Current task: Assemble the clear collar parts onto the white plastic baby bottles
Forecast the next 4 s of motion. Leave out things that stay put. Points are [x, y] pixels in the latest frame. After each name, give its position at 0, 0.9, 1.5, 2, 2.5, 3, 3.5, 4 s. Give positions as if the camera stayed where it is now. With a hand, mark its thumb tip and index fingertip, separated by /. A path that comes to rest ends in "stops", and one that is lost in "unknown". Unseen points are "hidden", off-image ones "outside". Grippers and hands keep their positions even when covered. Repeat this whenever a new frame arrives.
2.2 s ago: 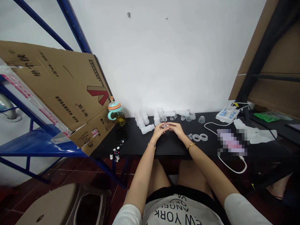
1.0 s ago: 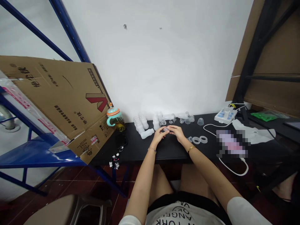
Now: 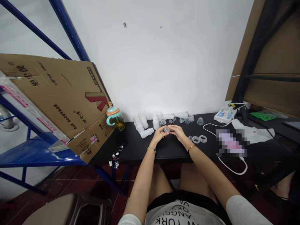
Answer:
clear plastic collar: [166, 129] [164, 128] [166, 129] [165, 129] [165, 128] [166, 128] [168, 126] [173, 125]
left hand: [169, 133]/[168, 127] [163, 125]/[162, 131] [165, 127]/[163, 129] [165, 129]/[163, 128] [164, 128]/[162, 128] [165, 128]/[163, 128] [168, 127]/[167, 125] [175, 126]/[171, 122]
right hand: [169, 127]/[168, 126] [165, 128]/[164, 126] [166, 130]/[166, 130] [164, 130]/[166, 132] [167, 125]/[166, 128] [165, 128]/[166, 128] [168, 125]/[168, 125] unknown

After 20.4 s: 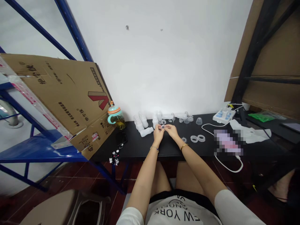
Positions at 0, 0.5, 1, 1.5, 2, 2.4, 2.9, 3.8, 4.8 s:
clear plastic collar: [163, 127] [163, 127] [164, 127] [163, 126] [163, 126] [164, 126] [164, 127] [169, 129] [169, 129]
left hand: [164, 127]/[162, 127] [162, 127]/[162, 127] [162, 127]/[162, 128] [161, 125]/[161, 125] [165, 127]/[161, 124] [166, 129]/[163, 124] [166, 130]/[162, 124] [164, 131]/[163, 126] [154, 133]/[154, 126]
right hand: [164, 128]/[163, 127] [164, 126]/[163, 127] [163, 126]/[163, 128] [164, 125]/[164, 123] [165, 125]/[165, 123] [164, 126]/[165, 125] [165, 127]/[165, 126] [169, 128]/[168, 124] [175, 124]/[172, 124]

